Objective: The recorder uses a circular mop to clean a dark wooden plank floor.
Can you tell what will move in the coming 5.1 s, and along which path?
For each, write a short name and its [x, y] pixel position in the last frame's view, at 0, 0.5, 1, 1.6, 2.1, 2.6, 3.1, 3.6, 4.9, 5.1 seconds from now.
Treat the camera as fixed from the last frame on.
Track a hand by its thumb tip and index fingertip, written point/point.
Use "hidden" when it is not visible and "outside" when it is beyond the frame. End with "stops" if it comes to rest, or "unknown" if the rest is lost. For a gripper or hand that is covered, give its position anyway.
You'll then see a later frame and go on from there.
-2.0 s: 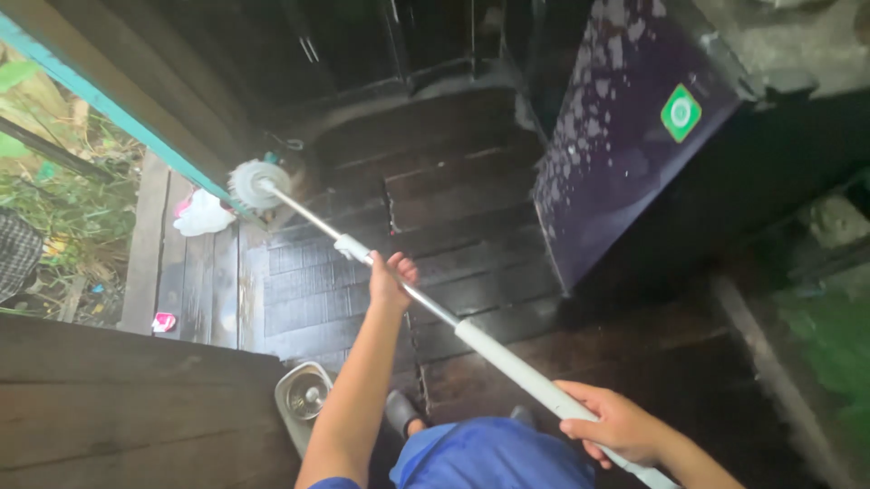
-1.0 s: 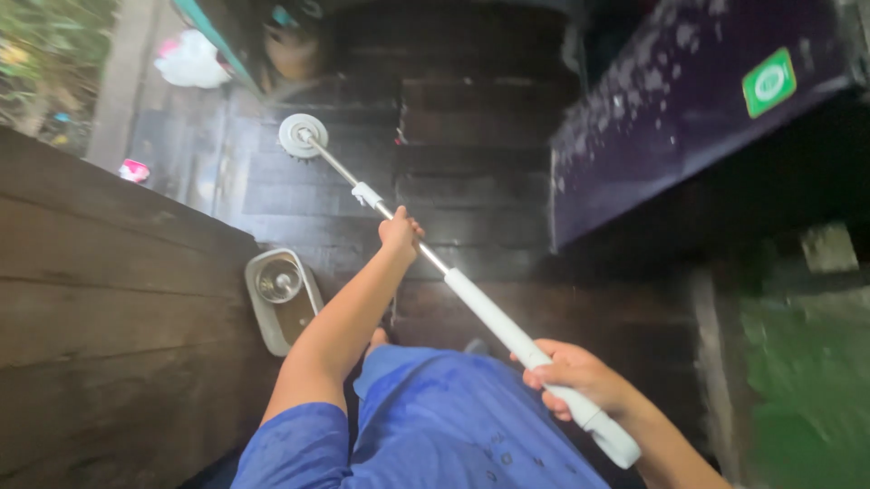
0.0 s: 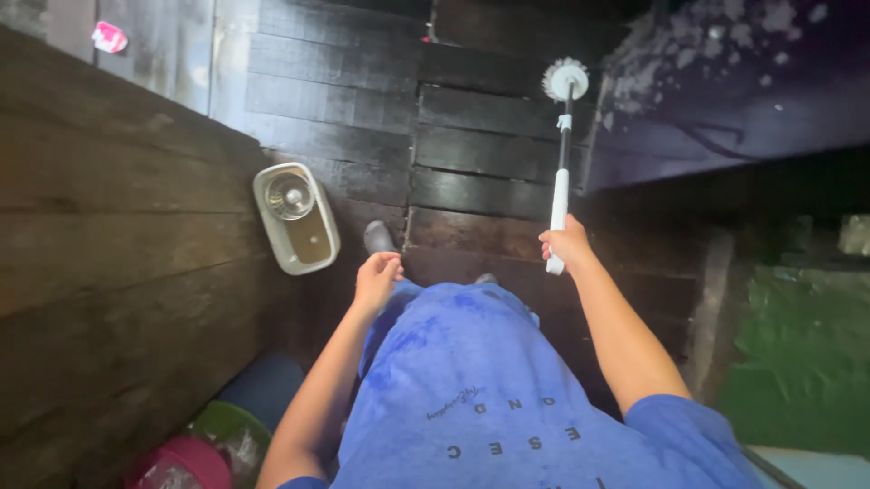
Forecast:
white spin mop with round head and metal pole: [564, 156] [319, 115] [358, 128] [582, 262] [467, 215] [267, 173] [506, 233] [577, 263] [603, 314] [642, 351]
left hand: [397, 258]/[399, 255] [325, 237]/[329, 234] [322, 259]/[324, 257] [484, 283]/[482, 273] [391, 301]/[390, 292] [303, 350]/[303, 343] [406, 324]/[403, 317] [443, 338]/[440, 324] [466, 330]/[463, 318] [508, 347]/[503, 333]
right hand: [543, 233]/[550, 223] [372, 199]/[366, 171] [417, 214]/[408, 187] [593, 350]/[598, 354] [478, 293]/[480, 277] [299, 232]/[301, 202] [543, 311]/[544, 274] [569, 327]/[572, 314] [653, 401]/[663, 410] [663, 451]/[681, 457]

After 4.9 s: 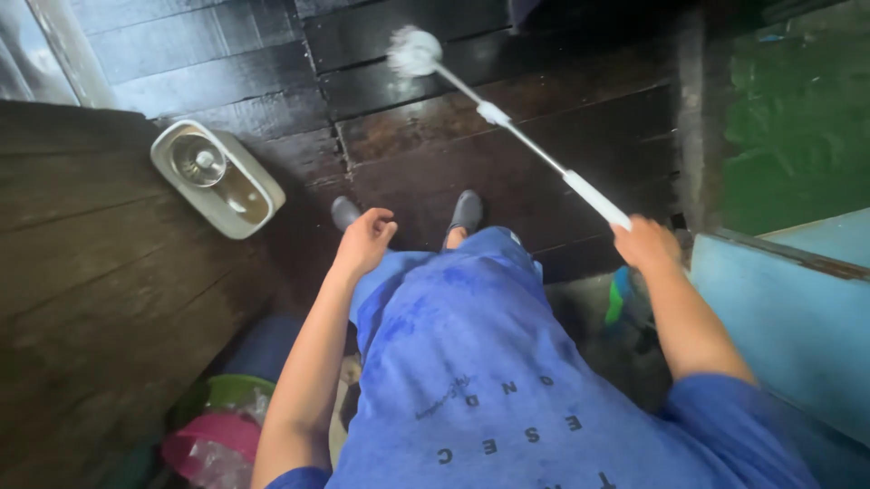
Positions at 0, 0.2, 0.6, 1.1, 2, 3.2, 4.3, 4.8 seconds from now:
white spin mop with round head and metal pole: [546, 156] [603, 180] [578, 168] [413, 194] [665, 210] [370, 271] [700, 257] [499, 311]
left hand: [392, 226]/[388, 216] [442, 227]/[436, 215] [416, 256]/[409, 243] [369, 315]/[365, 306] [506, 320]/[498, 309] [418, 401]/[410, 392] [563, 388]/[555, 373] [500, 431]/[490, 417]
right hand: [617, 226]/[632, 231] [644, 271]/[665, 270] [650, 261]/[655, 251] [498, 260]/[501, 247] [725, 280]/[739, 285] [422, 313]/[438, 302] [686, 326]/[687, 326] [537, 374]/[542, 360]

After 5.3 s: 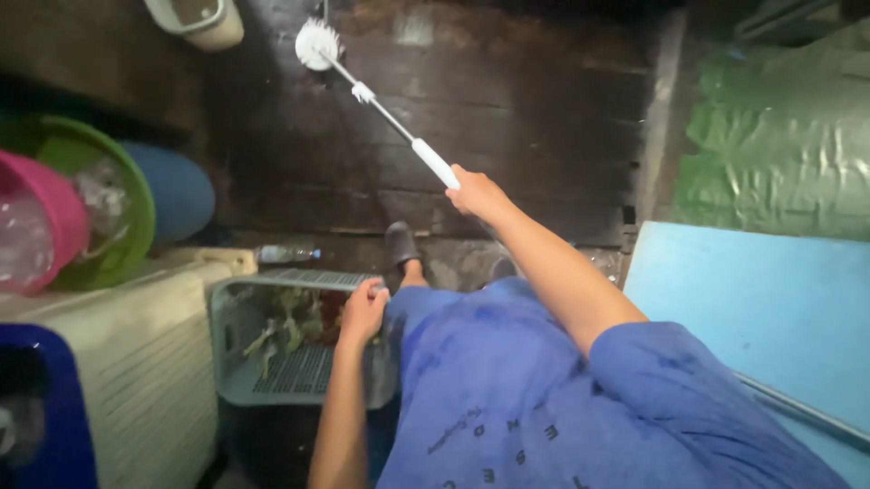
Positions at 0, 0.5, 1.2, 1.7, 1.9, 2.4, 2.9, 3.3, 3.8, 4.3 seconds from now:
white spin mop with round head and metal pole: [401, 129] [631, 202] [533, 188] [283, 182] [298, 174] [590, 229] [641, 249] [430, 214] [352, 201] [649, 259]
left hand: [386, 290]/[378, 278] [499, 291]/[492, 276] [439, 302]/[433, 287] [362, 337]/[355, 328] [374, 340]/[366, 330] [482, 306]/[476, 291] [527, 311]/[525, 293] [423, 318]/[416, 304] [385, 339]/[376, 325] [509, 308]/[504, 291]
right hand: [448, 192]/[452, 178] [656, 280]/[665, 252] [544, 271]/[553, 261] [339, 247]/[348, 227] [353, 222]/[364, 213] [641, 304]/[642, 290] [648, 336]/[651, 325] [496, 301]/[496, 261] [406, 232]/[421, 224] [721, 333]/[738, 340]

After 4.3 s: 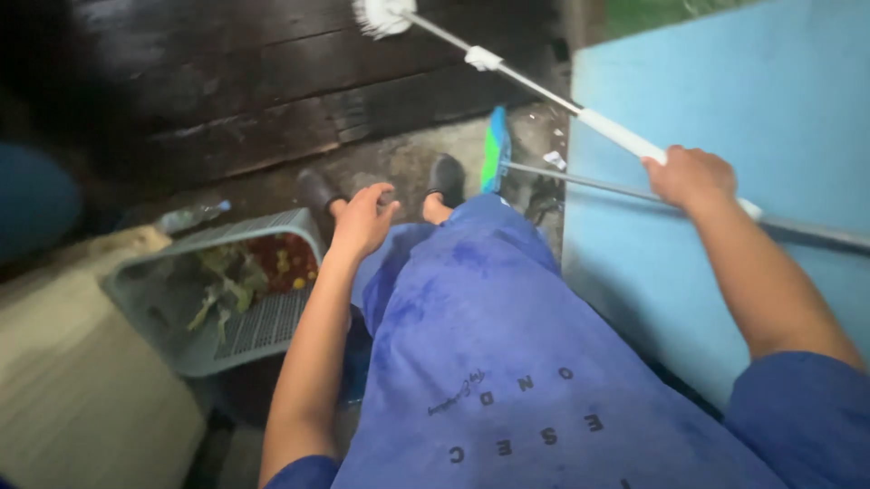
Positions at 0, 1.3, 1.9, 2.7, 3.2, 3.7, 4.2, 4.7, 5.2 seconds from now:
white spin mop with round head and metal pole: [552, 96] [208, 161] [631, 146] [528, 74] [656, 44] [628, 33] [446, 78] [371, 78] [338, 65]
left hand: [395, 206]/[388, 188] [263, 275]/[251, 262] [390, 194]/[385, 175] [331, 186]/[324, 171] [337, 196]/[331, 179] [409, 180]/[402, 161] [418, 209]/[415, 194] [391, 220]/[390, 171] [344, 226]/[363, 189]
right hand: [642, 160]/[664, 162] [304, 180]/[322, 168] [771, 205]/[811, 199] [508, 43]/[531, 23] outside [762, 49]/[756, 31] [474, 180]/[465, 146] [376, 179]/[371, 157] [380, 164]/[376, 161]

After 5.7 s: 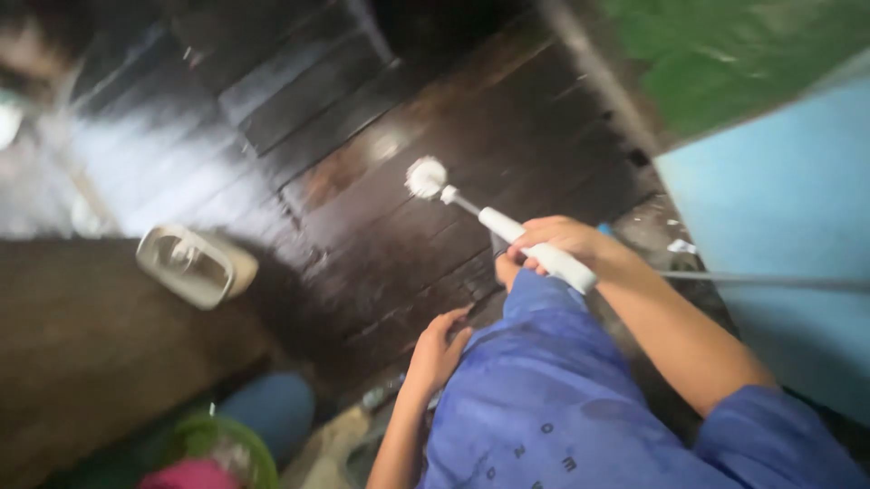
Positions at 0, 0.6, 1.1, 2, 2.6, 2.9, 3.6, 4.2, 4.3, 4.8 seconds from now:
white spin mop with round head and metal pole: [470, 208] [377, 97] [346, 120] outside outside outside outside outside outside outside
left hand: [469, 333]/[464, 309] [444, 282]/[430, 270] [326, 245]/[318, 230] [203, 138]/[201, 126] [140, 81]/[139, 76] [59, 36]/[61, 25] [10, 10]/outside outside outside outside
right hand: [518, 247]/[515, 253] [435, 132]/[426, 136] [406, 175]/[414, 170] [279, 31]/[281, 31] outside [245, 3]/[250, 3] outside outside outside outside

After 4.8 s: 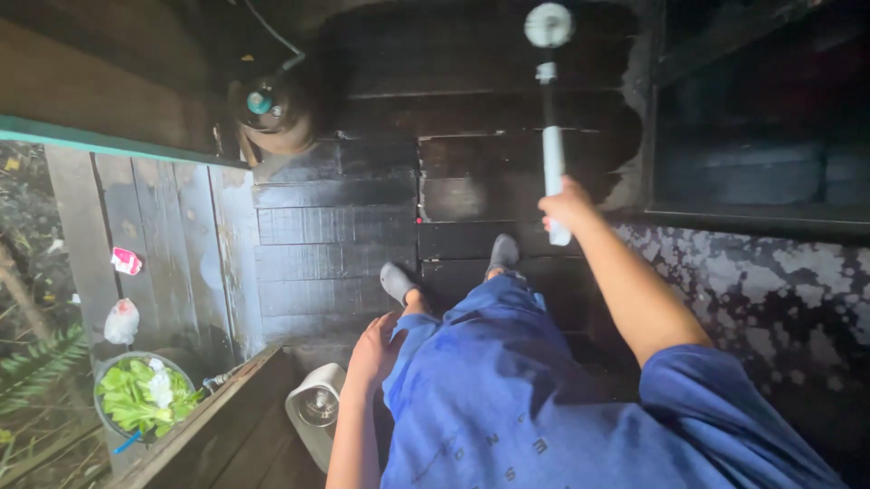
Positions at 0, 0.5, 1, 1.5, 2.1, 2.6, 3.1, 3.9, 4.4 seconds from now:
white spin mop with round head and metal pole: [549, 110] [342, 135] [492, 141] [631, 176] [430, 212] [383, 234] [471, 217] [536, 210] [376, 237]
left hand: [405, 331]/[398, 312] [332, 364]/[324, 350] [407, 366]/[406, 348] [473, 362]/[468, 342] [388, 405]/[382, 386] [351, 390]/[345, 369] [418, 322]/[411, 322] [419, 380]/[404, 390] [373, 418]/[361, 422]
right hand: [545, 204]/[551, 187] [381, 218]/[380, 192] [528, 227]/[529, 189] [634, 258]/[643, 228] [469, 302]/[471, 255] [425, 293]/[427, 252] [532, 287]/[526, 268] [533, 284]/[536, 274] [423, 308]/[425, 284]

